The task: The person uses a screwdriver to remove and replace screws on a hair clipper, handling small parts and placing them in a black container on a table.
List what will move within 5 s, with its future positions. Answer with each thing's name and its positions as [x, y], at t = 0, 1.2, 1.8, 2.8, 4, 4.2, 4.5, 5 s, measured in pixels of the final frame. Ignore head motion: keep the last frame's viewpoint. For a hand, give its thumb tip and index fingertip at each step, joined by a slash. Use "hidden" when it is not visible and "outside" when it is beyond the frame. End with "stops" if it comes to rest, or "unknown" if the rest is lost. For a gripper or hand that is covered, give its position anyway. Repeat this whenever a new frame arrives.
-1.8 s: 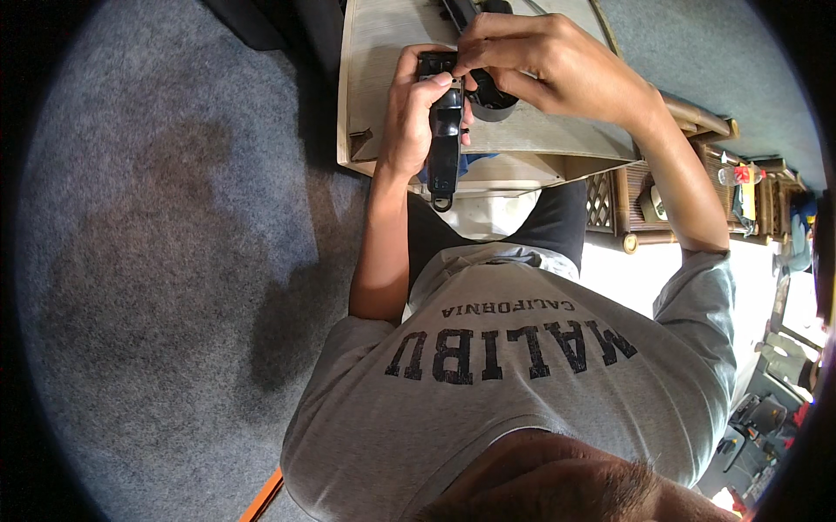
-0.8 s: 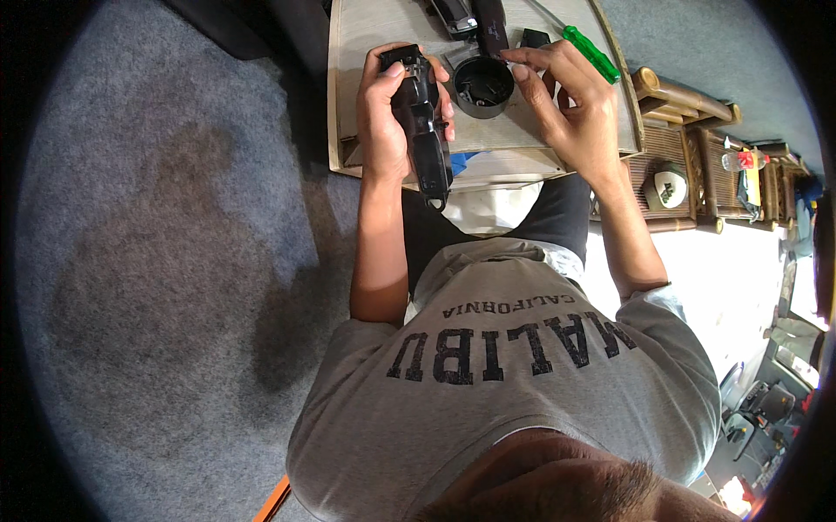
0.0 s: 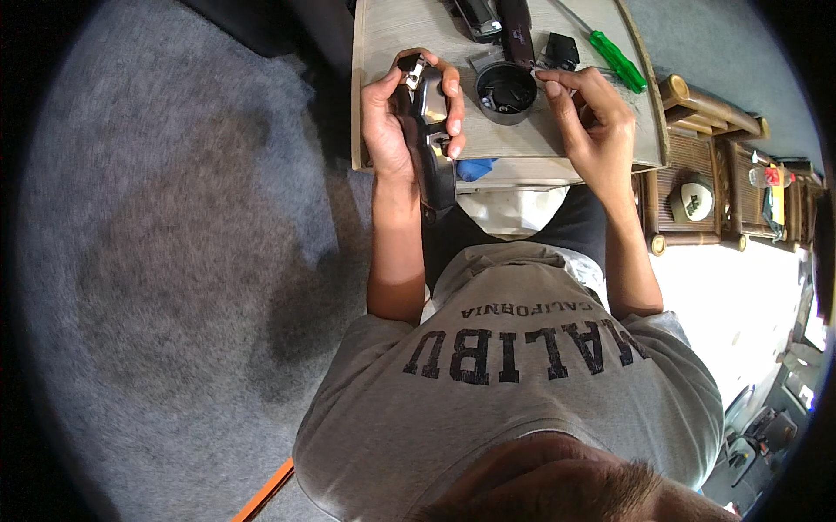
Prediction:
small silver screw: [537, 74] [539, 64] [518, 58] hidden hidden hidden hidden hidden
left hand: [382, 72]/[434, 61] [395, 69]/[443, 59] [399, 65]/[442, 59] [401, 64]/[444, 57] [401, 67]/[444, 57] stops
right hand: [551, 88]/[545, 76] [551, 77]/[547, 62] [533, 64]/[536, 53] [515, 86]/[517, 74] [536, 80]/[529, 61] [534, 77]/[527, 60] [528, 79]/[520, 66] [506, 82]/[503, 82]

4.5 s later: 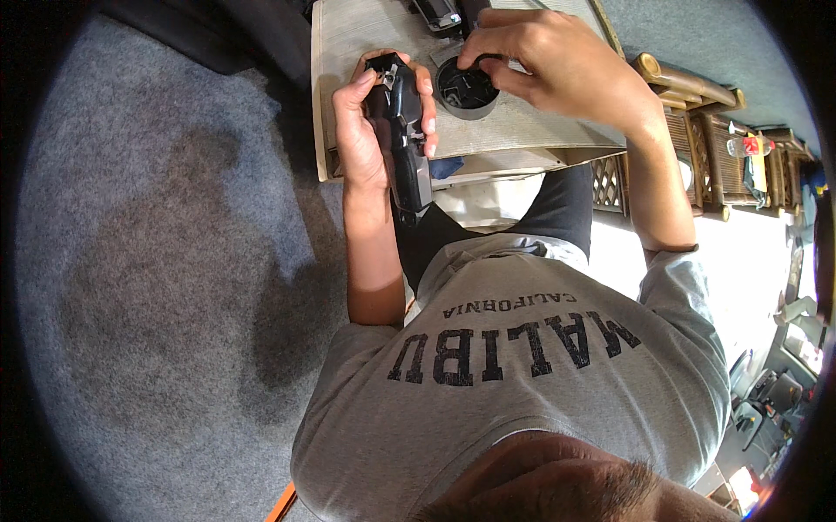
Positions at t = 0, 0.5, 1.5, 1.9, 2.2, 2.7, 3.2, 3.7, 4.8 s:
right hand: [489, 73]/[481, 60] [467, 77]/[465, 77] [443, 58]/[432, 52] [467, 39]/[456, 39] [469, 41]/[460, 34] [467, 50]/[482, 43] [453, 51]/[450, 43] [452, 55]/[440, 49] [458, 53]/[468, 46]

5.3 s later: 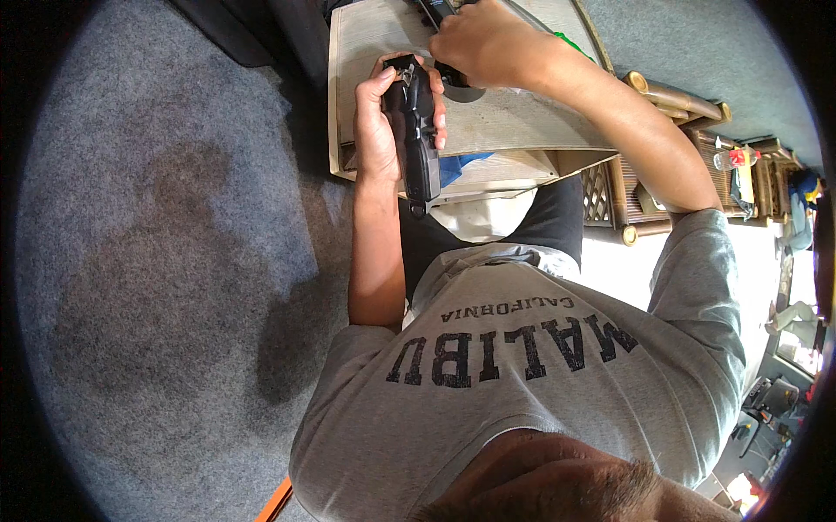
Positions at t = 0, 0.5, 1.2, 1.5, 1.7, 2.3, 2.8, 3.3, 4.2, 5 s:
round black container: [460, 82] [460, 82] [469, 87] [472, 87] [474, 88] [475, 92] [475, 93] [477, 91] [475, 93] [470, 90]
left hand: [379, 72]/[415, 64] [377, 73]/[414, 65] [382, 70]/[414, 60] [392, 71]/[424, 64] [393, 73]/[428, 63] [398, 74]/[430, 67] [401, 76]/[428, 68] [404, 75]/[431, 68] [406, 75]/[430, 68] [395, 68]/[422, 64]
right hand: [456, 61]/[444, 57] [469, 43]/[489, 40] [502, 118]/[494, 106] [503, 124]/[490, 109] [500, 124]/[491, 111] [496, 122]/[485, 95] [495, 123]/[493, 97] [494, 124]/[493, 92] [481, 129]/[494, 98] [484, 122]/[491, 106]

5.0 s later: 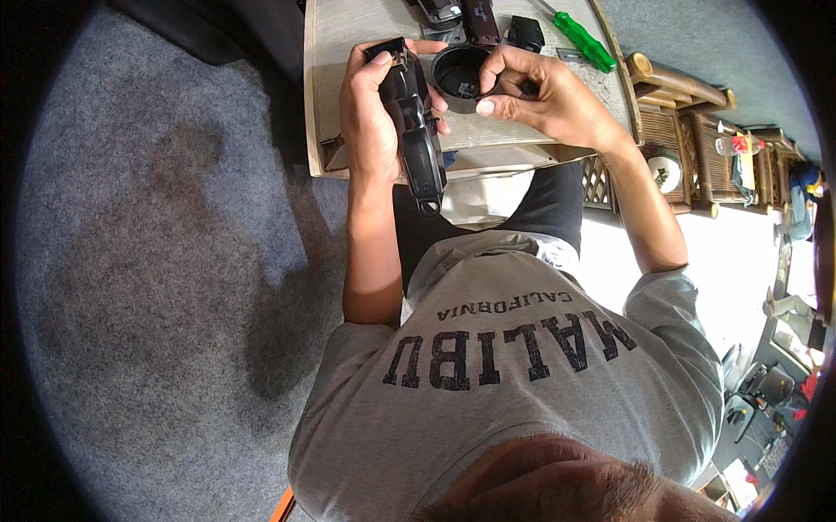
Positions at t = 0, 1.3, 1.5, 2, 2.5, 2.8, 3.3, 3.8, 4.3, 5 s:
right hand: [479, 115]/[486, 95] [549, 74]/[554, 70] [552, 78]/[557, 73] [551, 70]/[540, 57] [500, 80]/[482, 75] [506, 61]/[491, 57] [491, 65]/[492, 64] [464, 65]/[472, 64] [463, 69]/[469, 60] [470, 53]/[479, 50]

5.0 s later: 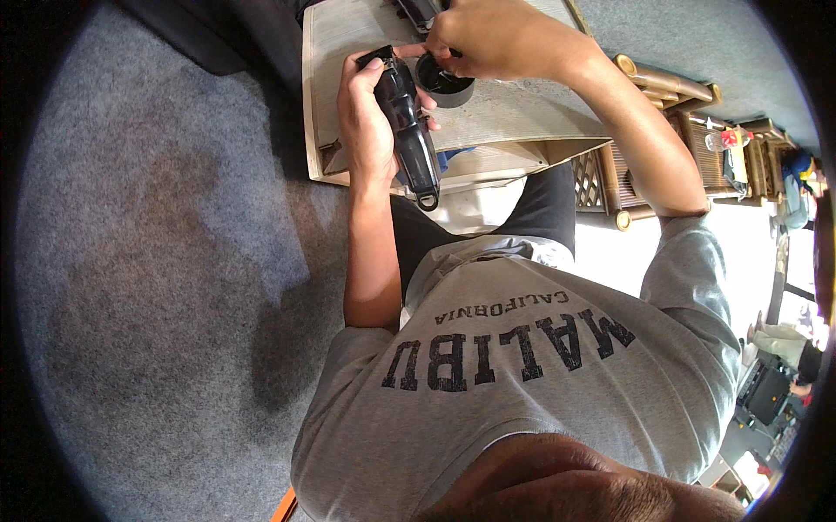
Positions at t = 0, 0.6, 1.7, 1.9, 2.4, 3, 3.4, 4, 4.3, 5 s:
right hand: [456, 60]/[465, 58] [443, 67]/[423, 61] [445, 64]/[432, 60] [445, 70]/[416, 57] [453, 66]/[457, 62] [449, 71]/[444, 72] [440, 64]/[417, 61] [448, 72]/[428, 63] [449, 61]/[450, 49] [540, 69]/[545, 64]

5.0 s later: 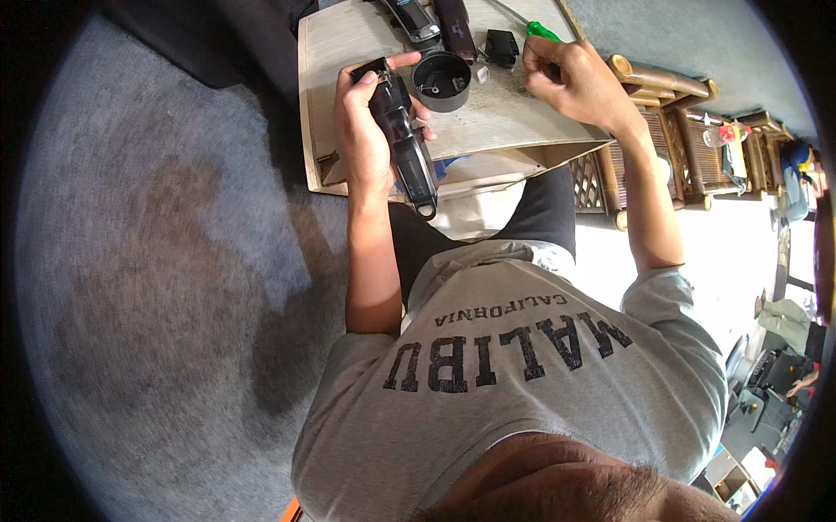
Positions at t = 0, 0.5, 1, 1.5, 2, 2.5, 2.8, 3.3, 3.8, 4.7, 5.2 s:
black hair clipper: [401, 137] [402, 135] [404, 135] [402, 135] [403, 134] [400, 135] [401, 135] [397, 136] [394, 135] [468, 163] [490, 140]
small silver screw: hidden hidden hidden hidden hidden hidden [519, 89] [514, 88] [518, 86] [518, 67] [515, 71]
left hand: [366, 77]/[388, 73] [366, 77]/[390, 72] [366, 76]/[391, 73] [366, 77]/[392, 70] [366, 75]/[393, 70] [363, 77]/[390, 70] [364, 78]/[392, 69] [359, 79]/[385, 70] [354, 76]/[386, 65] [464, 102]/[480, 93] [506, 86]/[515, 70]
right hand: [536, 74]/[541, 68] [516, 66]/[510, 50] [477, 56]/[477, 47] [470, 67]/[463, 51] [521, 62]/[523, 53] [527, 92]/[530, 81] [534, 94]/[535, 83] [527, 92]/[530, 81] [527, 95]/[538, 85] [530, 78]/[539, 72] [528, 80]/[536, 76]

